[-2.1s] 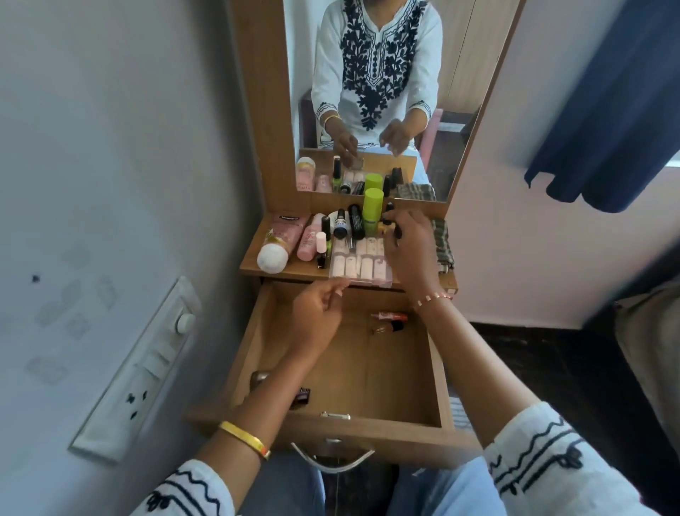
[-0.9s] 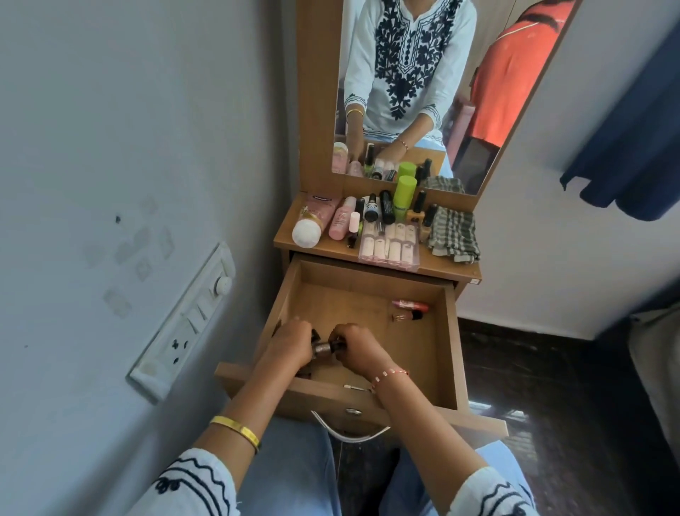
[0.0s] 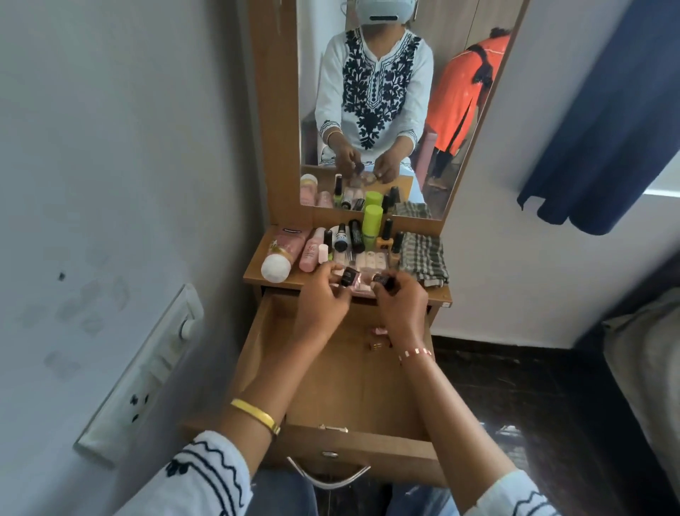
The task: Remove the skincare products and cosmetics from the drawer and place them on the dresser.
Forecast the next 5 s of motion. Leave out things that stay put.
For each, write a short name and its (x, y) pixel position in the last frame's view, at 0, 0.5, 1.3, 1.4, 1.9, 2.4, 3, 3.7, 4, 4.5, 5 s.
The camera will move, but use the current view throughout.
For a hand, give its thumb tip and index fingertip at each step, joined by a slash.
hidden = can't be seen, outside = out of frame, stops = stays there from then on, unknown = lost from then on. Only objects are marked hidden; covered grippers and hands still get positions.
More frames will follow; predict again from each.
dark nail polish with silver cap: (346, 278) (367, 265) (366, 262) (366, 262) (366, 261) (364, 255) stops
shimmery brown nail polish with black cap: (384, 280) (383, 266) (372, 255) (372, 256) (375, 256) stops
dark nail polish with gold cap: hidden hidden hidden hidden hidden hidden hidden (306, 357) (313, 343) (316, 342) (341, 271)
small pinkish nail polish with black cap: (377, 346) (377, 346) (377, 346) (377, 346) (377, 346) (377, 346) (377, 346) (377, 346) (373, 345) (366, 345) (366, 278)
left hand: (352, 287)/(345, 265) (364, 266)/(364, 263) (363, 257)/(370, 260) (363, 257)/(370, 258) (362, 271)/(363, 246) (319, 308)/(321, 290) (266, 345)/(277, 339) (302, 357)/(298, 348) (312, 348)/(308, 358) (314, 346)/(306, 346) (337, 275)/(328, 271)
right hand: (375, 282)/(381, 271) (374, 269)/(387, 260) (382, 259)/(376, 257) (380, 260)/(373, 256) (384, 266)/(377, 251) (347, 310)/(340, 307) (271, 409)/(279, 402) (312, 355)/(314, 349) (367, 344)/(367, 332) (368, 353)/(364, 344) (370, 264)/(372, 252)

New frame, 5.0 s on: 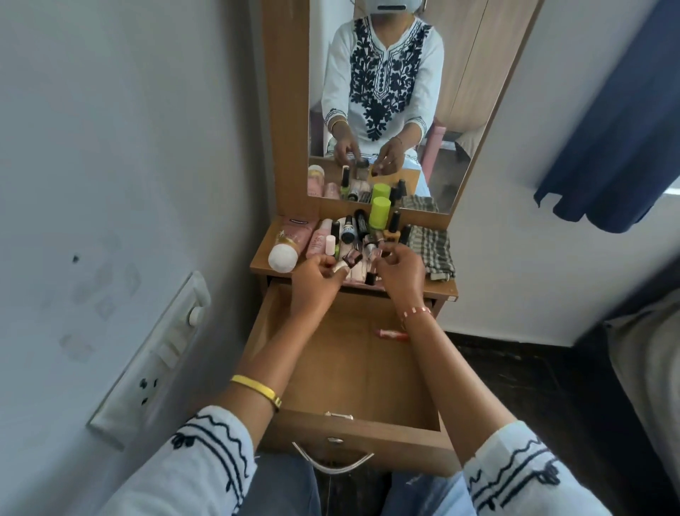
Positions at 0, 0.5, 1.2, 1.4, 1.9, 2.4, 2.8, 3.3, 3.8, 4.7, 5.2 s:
red and pink lip balm tube: (392, 334) (392, 334) (392, 334) (392, 334) (392, 334) (399, 386) (403, 421) (370, 353) (364, 330) (401, 269) (401, 269)
small pinkish nail polish with black cap: (373, 269) (363, 257) (360, 259) (361, 260) (361, 251) stops
left hand: (344, 266)/(335, 261) (348, 262)/(339, 255) (340, 271)/(342, 252) (339, 269)/(343, 252) (354, 277)/(344, 242) (342, 324)/(345, 307) (343, 348)/(354, 346) (343, 345)/(349, 343) (343, 340)/(349, 334) (336, 336)/(346, 337) (342, 338)/(353, 339)
right hand: (377, 255)/(380, 243) (367, 238)/(365, 239) (370, 253)/(362, 251) (370, 265)/(362, 258) (373, 267)/(366, 267) (378, 395)/(372, 391) (385, 422)/(375, 418) (368, 350)/(359, 335) (375, 320)/(378, 309) (406, 285)/(400, 276) (421, 279)/(417, 273)

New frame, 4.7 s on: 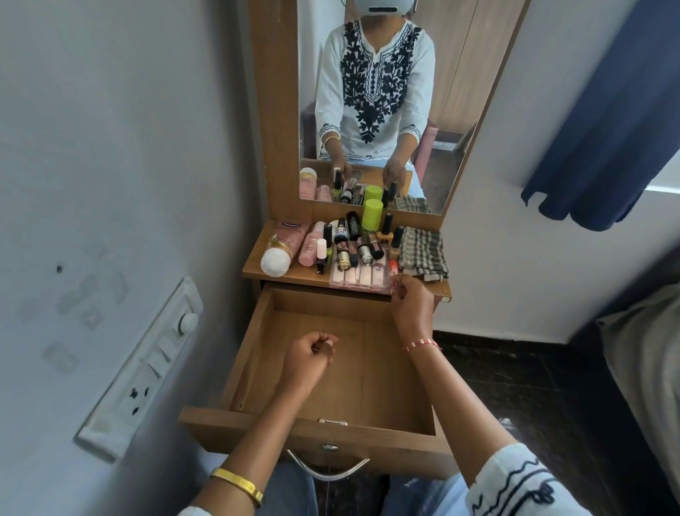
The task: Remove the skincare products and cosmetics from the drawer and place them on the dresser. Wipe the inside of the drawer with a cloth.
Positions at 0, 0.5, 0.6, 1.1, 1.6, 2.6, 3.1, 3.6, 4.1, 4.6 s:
checkered cloth: (423, 253) (423, 253) (423, 253) (420, 249) (421, 252) (416, 269) (361, 350) (380, 342) (338, 348) (384, 328)
left hand: (330, 341)/(339, 341) (336, 343)/(347, 344) (342, 340)/(352, 342) (377, 298)/(388, 297) (381, 295)/(387, 288) (373, 280)/(400, 297) (362, 338)/(354, 333) (296, 333)/(304, 332) (261, 323)/(258, 303) (264, 336)/(246, 309)
right hand: (399, 288)/(393, 279) (414, 281)/(410, 275) (422, 275)/(421, 270) (427, 255)/(440, 263) (420, 258)/(440, 258) (437, 272)/(443, 263) (377, 326)/(388, 328) (395, 318)/(401, 313) (343, 367)/(334, 348) (377, 352)/(388, 330)

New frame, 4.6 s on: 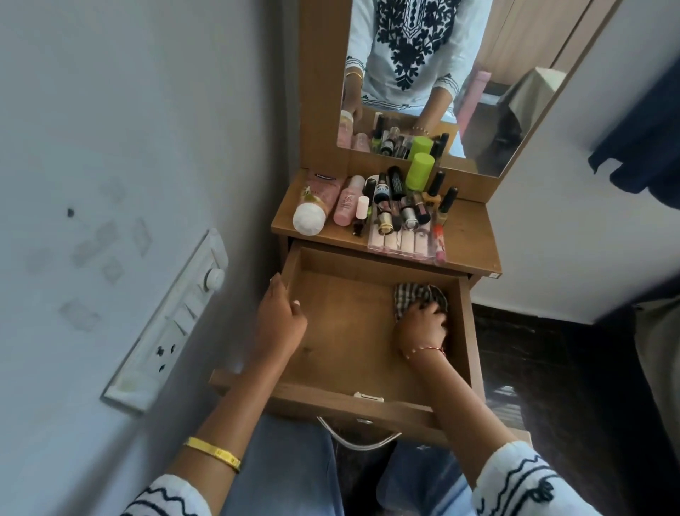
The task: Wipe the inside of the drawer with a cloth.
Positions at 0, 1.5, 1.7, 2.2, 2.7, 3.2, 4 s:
checkered cloth: (418, 299) (332, 315) (303, 351) (369, 313) (304, 298) (293, 363) (412, 311)
left hand: (293, 299)/(274, 268) (276, 296)/(272, 271) (276, 299)/(270, 272) (276, 299)/(270, 275) (275, 298)/(274, 275) (276, 298)/(270, 274) (298, 304)/(295, 270)
right hand: (408, 323)/(421, 302) (341, 324)/(339, 298) (316, 365)/(302, 329) (385, 306)/(385, 290) (302, 304)/(306, 277) (284, 364)/(286, 322) (398, 308)/(397, 288)

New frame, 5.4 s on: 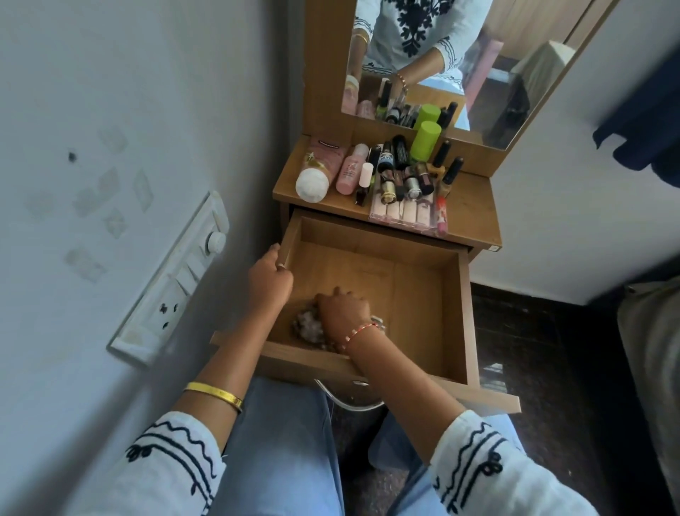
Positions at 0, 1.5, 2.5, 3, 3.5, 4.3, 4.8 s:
checkered cloth: (314, 325) (300, 268) (295, 329) (361, 347) (318, 332) (459, 267) (454, 306)
left hand: (277, 265)/(273, 239) (282, 260)/(292, 250) (276, 260)/(279, 252) (296, 259)/(293, 238) (317, 273)/(320, 251) (314, 275)/(313, 246) (310, 273)/(312, 245)
right hand: (322, 306)/(318, 297) (292, 261)/(298, 249) (297, 326)/(290, 325) (337, 340)/(356, 345) (322, 336)/(326, 345) (419, 292)/(428, 290) (410, 322)/(415, 311)

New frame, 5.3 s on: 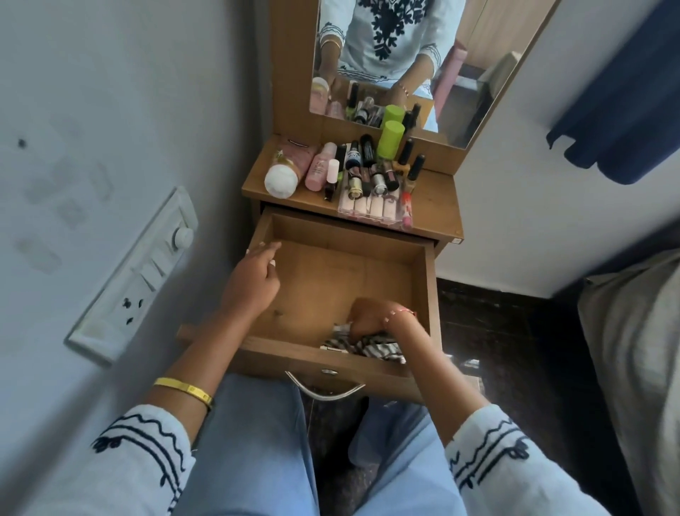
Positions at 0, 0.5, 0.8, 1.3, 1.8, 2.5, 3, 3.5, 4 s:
checkered cloth: (367, 345) (363, 274) (372, 267) (360, 257) (276, 253) (271, 289) (304, 247) (392, 268) (286, 277)
left hand: (270, 259)/(277, 237) (267, 253)/(274, 231) (253, 249)/(245, 224) (253, 254)/(250, 230) (242, 252)/(246, 230) (245, 254)/(245, 233) (249, 254)/(245, 231) stops
right hand: (349, 340)/(355, 334) (370, 266)/(370, 263) (390, 270)/(405, 269) (363, 246)/(398, 247) (279, 249)/(276, 225) (270, 287)/(267, 266) (310, 256)/(310, 245) (390, 288)/(399, 265) (286, 289)/(291, 263)

